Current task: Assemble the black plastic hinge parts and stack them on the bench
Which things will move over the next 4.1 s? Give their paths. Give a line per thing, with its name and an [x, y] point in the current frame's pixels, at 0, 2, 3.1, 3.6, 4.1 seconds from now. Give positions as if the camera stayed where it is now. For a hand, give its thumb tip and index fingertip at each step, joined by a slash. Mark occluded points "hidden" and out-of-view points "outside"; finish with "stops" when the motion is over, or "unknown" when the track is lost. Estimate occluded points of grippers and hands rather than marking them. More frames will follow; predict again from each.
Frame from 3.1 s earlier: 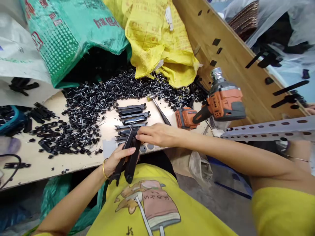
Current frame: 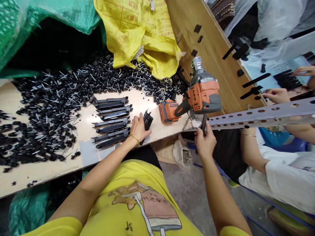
small hammer with black handle: [204, 122] [191, 119] stops
handful of black hinge assemblies: [147, 123] [133, 132] hidden hidden hidden
batch of black hinge assemblies: [112, 122] [120, 136] [54, 209] stops
thin green plastic bag: [34, 206] [34, 206] [56, 209] [47, 214] [45, 224]
left hand: [149, 130]/[142, 113] [117, 131]/[112, 127] [97, 199]/[93, 203] unknown
right hand: [198, 127]/[204, 120] [123, 126]/[126, 121] [78, 195]/[81, 191] [82, 185]/[82, 185] [76, 197]/[75, 196]

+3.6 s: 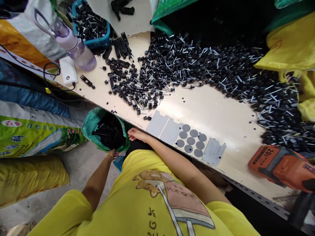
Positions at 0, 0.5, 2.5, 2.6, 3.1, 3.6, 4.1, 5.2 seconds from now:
thin green plastic bag: [105, 130] [102, 135] [116, 129] stops
black plastic channel bar: hidden hidden [219, 115] [220, 115] [220, 125] [218, 126] [218, 126] [212, 129]
short black ball-end link: hidden hidden [133, 32] [138, 32] [172, 62] [188, 75] [193, 117] [201, 121]
right hand: [128, 134]/[129, 134] [134, 141]/[132, 139] [215, 110]/[215, 109] [215, 110]/[215, 109] [215, 124]/[220, 120] [216, 128]/[220, 121] [215, 129]/[221, 118] [209, 136]/[217, 119]

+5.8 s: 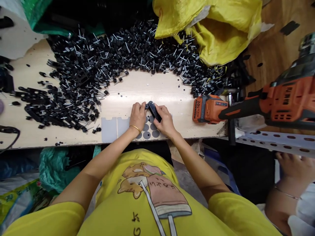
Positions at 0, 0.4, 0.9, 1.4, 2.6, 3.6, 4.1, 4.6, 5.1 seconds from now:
black plastic channel bar: [155, 112] [155, 111] [155, 111] [154, 118] [150, 119] [152, 116] [150, 116] [147, 123] [146, 122]
short black ball-end link: [146, 108] [146, 107] [147, 107] [143, 115] [140, 119] [143, 113] [139, 112] [140, 120] [139, 120]
left hand: [145, 109]/[146, 103] [146, 109]/[146, 103] [147, 110]/[147, 104] [143, 117]/[144, 111] [142, 118]/[142, 116] [146, 113]/[146, 110] [143, 114]/[143, 110] [139, 119]/[141, 116] [140, 119]/[141, 114]
right hand: [155, 118]/[152, 102] [156, 119]/[152, 102] [156, 119]/[152, 103] [157, 125]/[150, 111] [150, 125]/[145, 110] [152, 122]/[149, 107] [150, 123]/[144, 111] [149, 129]/[141, 116] [148, 128]/[141, 113]

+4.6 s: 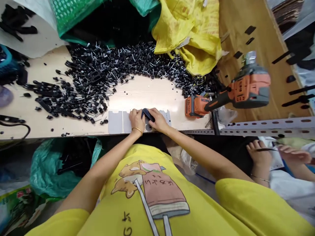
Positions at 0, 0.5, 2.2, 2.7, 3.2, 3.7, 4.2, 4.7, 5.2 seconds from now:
black plastic channel bar: [149, 116] [148, 115] [148, 113] [148, 114] [148, 116] [138, 110] [139, 107] [133, 102] [137, 103]
short black ball-end link: [143, 114] [142, 114] [137, 110] [137, 111] [137, 112] [127, 112] [131, 120] [131, 118] [138, 118]
long black forked hinge arm: hidden hidden hidden hidden hidden hidden hidden [182, 70] [154, 96]
yellow woven sack: [190, 31] [190, 31] outside outside outside [183, 35] stops
left hand: [142, 114]/[143, 111] [142, 113]/[144, 109] [137, 111]/[145, 102] unknown
right hand: [150, 121]/[144, 110] [150, 121]/[144, 107] [150, 4]/[148, 9] unknown

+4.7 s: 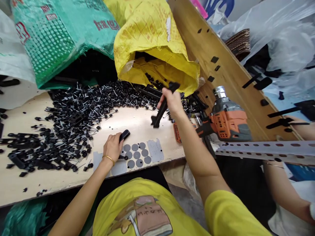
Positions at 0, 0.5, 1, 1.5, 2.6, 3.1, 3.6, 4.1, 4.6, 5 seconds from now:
black plastic channel bar: [122, 138] [126, 138] [142, 143] [137, 148] [138, 153] [137, 147] [136, 140] stops
short black ball-end link: [122, 157] [129, 157] [135, 166] [143, 176] [143, 185] [143, 176] [130, 160] [125, 156] [123, 155] [129, 152]
long black forked hinge arm: [163, 106] [142, 129] [149, 125] [149, 127] [148, 132] [147, 129] [153, 129] [151, 132] [152, 133] [153, 136]
left hand: [122, 140]/[122, 135] [128, 140]/[128, 132] [141, 156]/[141, 150] [140, 152]/[139, 147] [137, 160]/[138, 152] [135, 157]/[137, 149] [135, 144]/[137, 139] [132, 140]/[136, 134] [129, 139]/[135, 134] [134, 136]/[140, 128]
right hand: [160, 88]/[156, 101] [143, 136]/[145, 137] [140, 131]/[138, 139] [143, 134]/[140, 140] [138, 138]/[140, 145] [138, 135]/[141, 141] [143, 133]/[144, 136] [141, 140]/[138, 133] [140, 141]/[137, 133] [148, 109]/[145, 107]

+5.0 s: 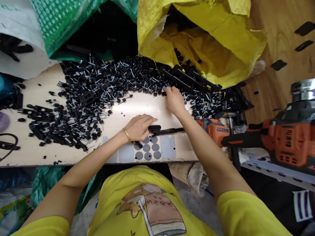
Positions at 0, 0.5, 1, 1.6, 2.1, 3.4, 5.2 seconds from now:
black plastic channel bar: [148, 129] [144, 129] [142, 130] [139, 134] [141, 132] [142, 129] [147, 157]
short black ball-end link: [138, 143] [135, 139] [133, 142] [129, 145] [132, 145] [132, 140] hidden
long black forked hinge arm: [168, 131] [173, 131] [170, 135] [169, 140] [169, 138] [171, 135] [160, 150]
metal screw with black knob: [165, 90] [163, 125] [158, 130] hidden hidden hidden hidden
metal screw with black knob: hidden [128, 101] [124, 125] [124, 133] [125, 134] hidden hidden
left hand: [145, 126]/[154, 118] [125, 107]/[125, 102] [127, 126]/[126, 122] [127, 135]/[126, 134] [127, 136]/[127, 134] [130, 144]/[135, 124] [153, 163]/[146, 137]
right hand: [168, 96]/[163, 93] [167, 123]/[166, 121] [159, 130]/[156, 129] [153, 142]/[154, 132] [153, 138]/[152, 130] [156, 137]/[154, 126] [153, 131]/[134, 121]

